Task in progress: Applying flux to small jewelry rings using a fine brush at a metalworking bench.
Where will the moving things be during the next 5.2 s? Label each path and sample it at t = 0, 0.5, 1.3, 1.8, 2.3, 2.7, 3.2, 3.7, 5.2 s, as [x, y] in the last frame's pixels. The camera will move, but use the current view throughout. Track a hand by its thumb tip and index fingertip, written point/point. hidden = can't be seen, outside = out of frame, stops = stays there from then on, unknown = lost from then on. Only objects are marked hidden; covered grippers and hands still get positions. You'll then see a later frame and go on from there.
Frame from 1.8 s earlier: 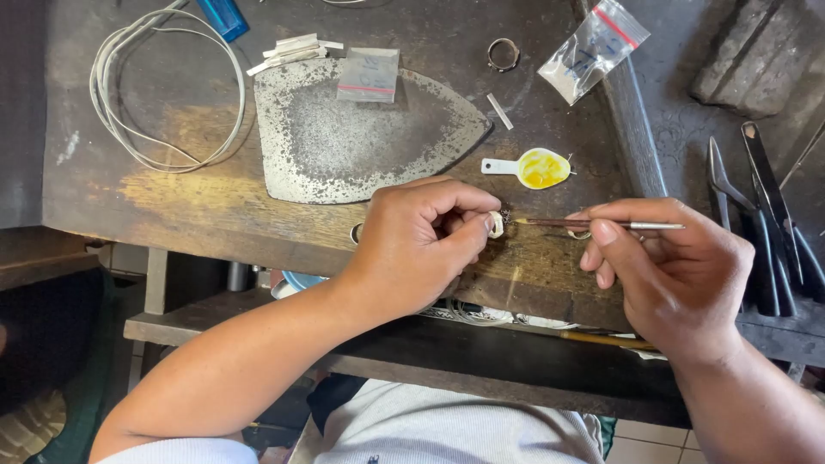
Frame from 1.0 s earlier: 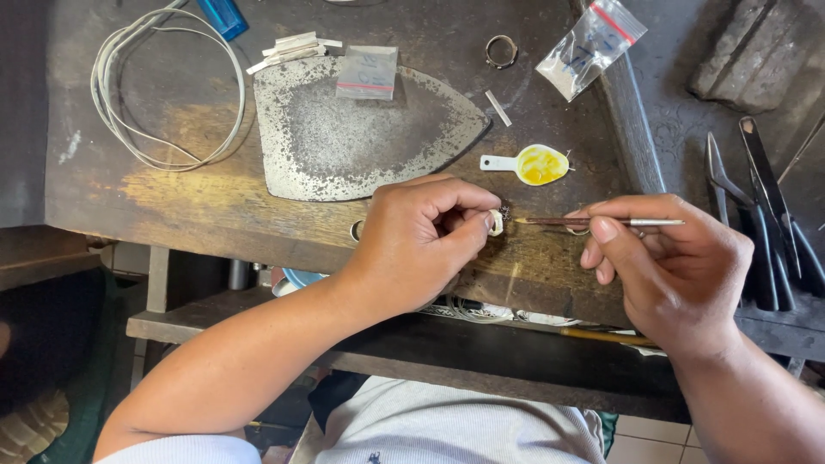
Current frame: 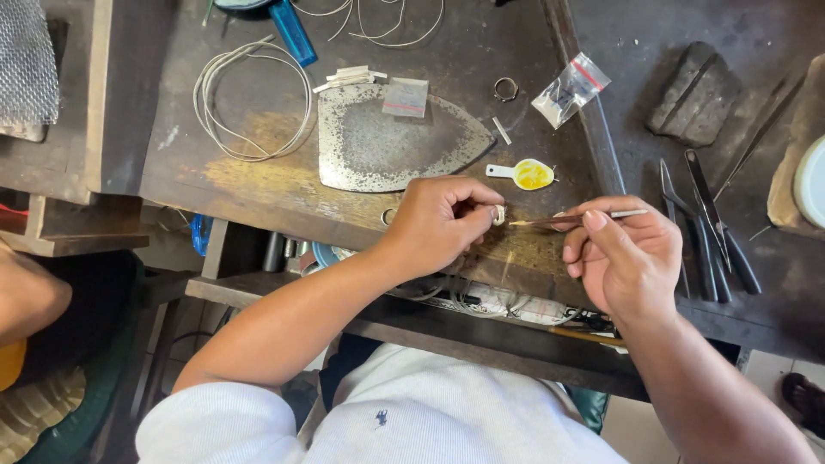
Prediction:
fine brush with brown and silver handle: [577, 219] [571, 215] [575, 217] [572, 219] [573, 220] [573, 221] [583, 214] [568, 205] [569, 219]
right hand: [588, 215]/[581, 215] [579, 214]/[569, 212] [583, 217]/[573, 212] [576, 224]/[566, 214] [577, 222]/[566, 213] [581, 223]/[570, 213] [593, 212]/[582, 211] [573, 205]/[566, 198] [582, 218]/[571, 211]

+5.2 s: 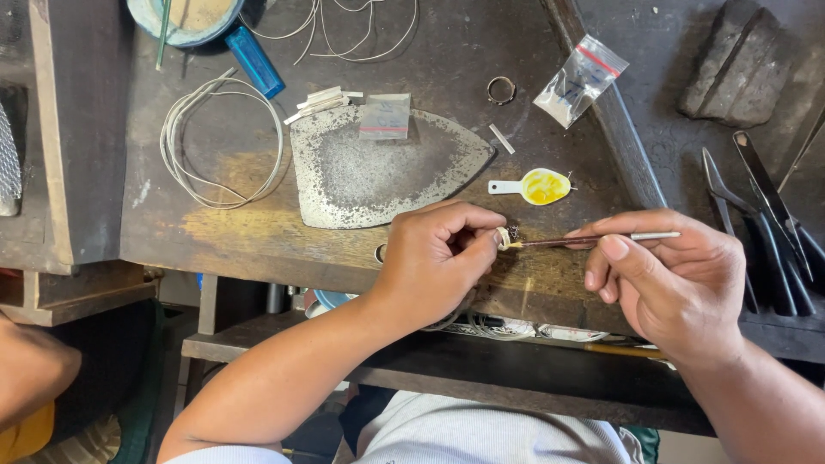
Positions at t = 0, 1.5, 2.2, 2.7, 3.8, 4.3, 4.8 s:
fine brush with brown and silver handle: [594, 240] [596, 239] [606, 241] [620, 243] [613, 233] stops
left hand: [494, 234]/[507, 226] [498, 236]/[510, 225] [499, 236]/[511, 225] [490, 239]/[504, 230] [496, 248]/[507, 242] [502, 252]/[503, 244] [503, 254]/[503, 252]
right hand: [610, 239]/[595, 229] [609, 238]/[596, 228] [621, 237]/[607, 236] [642, 238]/[623, 240] [630, 223]/[623, 232] stops

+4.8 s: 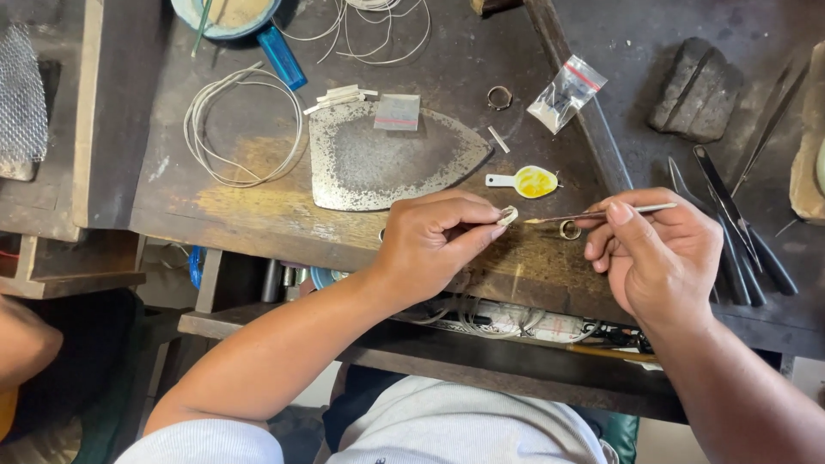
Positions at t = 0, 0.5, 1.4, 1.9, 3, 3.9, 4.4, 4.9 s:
fine brush with brown and silver handle: [599, 214] [599, 214] [598, 213] [598, 213] [594, 210] [595, 209] [610, 199] [608, 180]
wide pale silver ring: [508, 217] [502, 211] [495, 206] [494, 213] [491, 211] [493, 202] [495, 229] [499, 228]
left hand: [502, 228]/[502, 224] [491, 227]/[490, 213] [497, 229]/[491, 225] [498, 226]/[494, 225] [494, 227]/[489, 229] [489, 223]/[489, 210] [486, 226]/[495, 216] [492, 221]/[501, 216]
right hand: [611, 206]/[604, 213] [610, 205]/[600, 212] [610, 205]/[601, 212] [607, 205]/[601, 212] [606, 201]/[599, 208] [607, 202]/[600, 209] [620, 192]/[612, 200] [610, 175]/[604, 179]

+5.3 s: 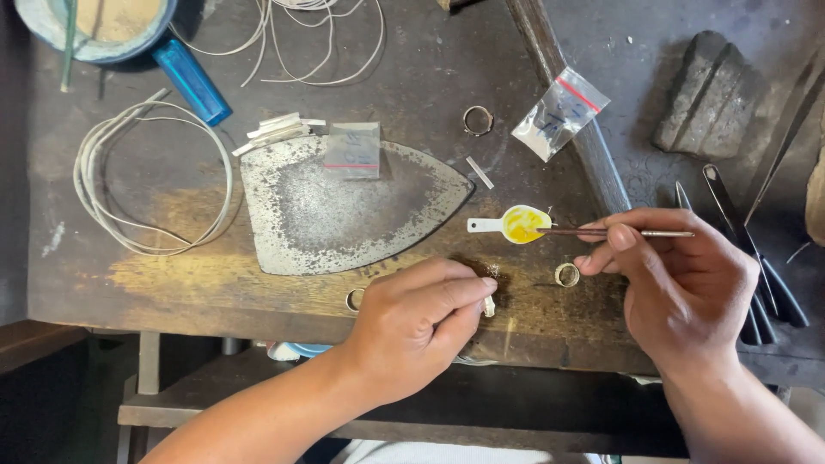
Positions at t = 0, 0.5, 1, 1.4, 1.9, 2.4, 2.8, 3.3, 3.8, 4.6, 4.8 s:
fine brush with brown and silver handle: [611, 232] [636, 250] [592, 299] [585, 298] [584, 299] [623, 248] [609, 238] [614, 239] [590, 297] stops
left hand: [480, 292]/[492, 288] [481, 297]/[494, 286] [488, 306]/[498, 300] stops
right hand: [614, 229]/[610, 229] [651, 246]/[639, 248] [612, 300]/[594, 288] [601, 302]/[582, 285] [600, 304]/[582, 287] [633, 243]/[625, 242] [619, 233]/[609, 233] [623, 233]/[618, 230] [610, 299]/[593, 284] [599, 304]/[578, 286] [602, 306]/[583, 288]

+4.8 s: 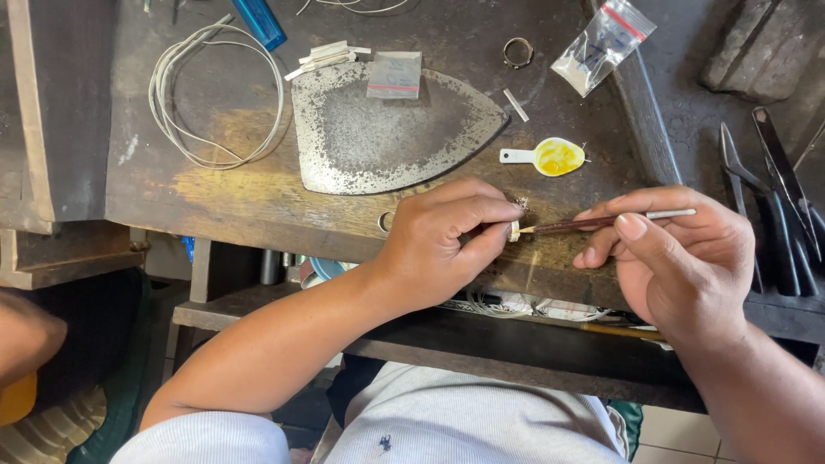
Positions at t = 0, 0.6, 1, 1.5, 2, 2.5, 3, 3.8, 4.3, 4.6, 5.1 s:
fine brush with brown and silver handle: [607, 222] [650, 183] [642, 167] [650, 165] [613, 218] [608, 219] [607, 220] [658, 167] [641, 165] [643, 166] [636, 206]
right hand: [625, 226]/[607, 213] [663, 180]/[648, 179] [652, 157]/[642, 161] [661, 155]/[652, 157] [638, 222]/[615, 209] [627, 222]/[607, 211] [622, 220]/[605, 210] [668, 159]/[662, 161] [649, 160]/[645, 158] [652, 159]/[643, 160] [656, 206]/[637, 202]

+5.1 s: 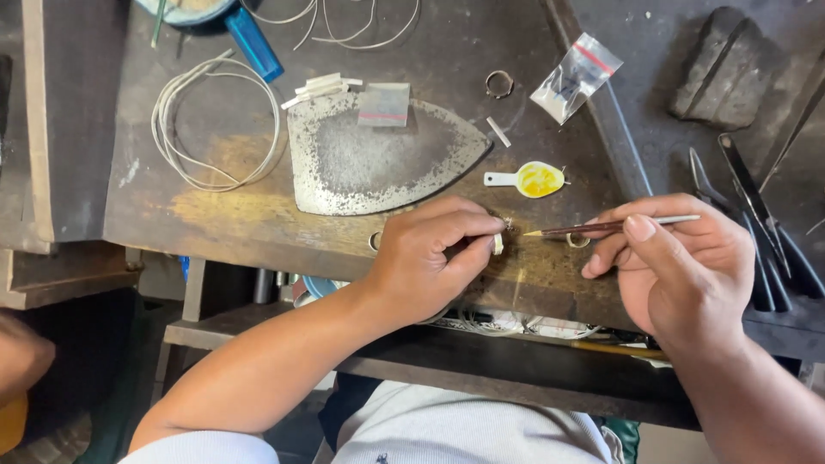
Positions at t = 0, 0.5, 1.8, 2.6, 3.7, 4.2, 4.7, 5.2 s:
fine brush with brown and silver handle: [611, 226] [594, 238] [589, 241] [587, 243] [601, 225] [581, 223] stops
wide pale silver ring: [498, 244] [498, 247] [500, 249] [500, 251] [491, 240] [495, 242] [507, 280] [504, 286]
left hand: [491, 234]/[502, 227] [491, 236]/[503, 231] [496, 239]/[504, 234] [494, 241]/[505, 237] [482, 230]/[497, 219] [486, 233]/[494, 225] [501, 269]/[509, 268] [498, 276]/[505, 271]
right hand: [629, 225]/[612, 222] [614, 238]/[596, 229] [600, 239]/[588, 235] [599, 245]/[590, 235] [614, 220]/[606, 218] [590, 218]/[585, 216] stops

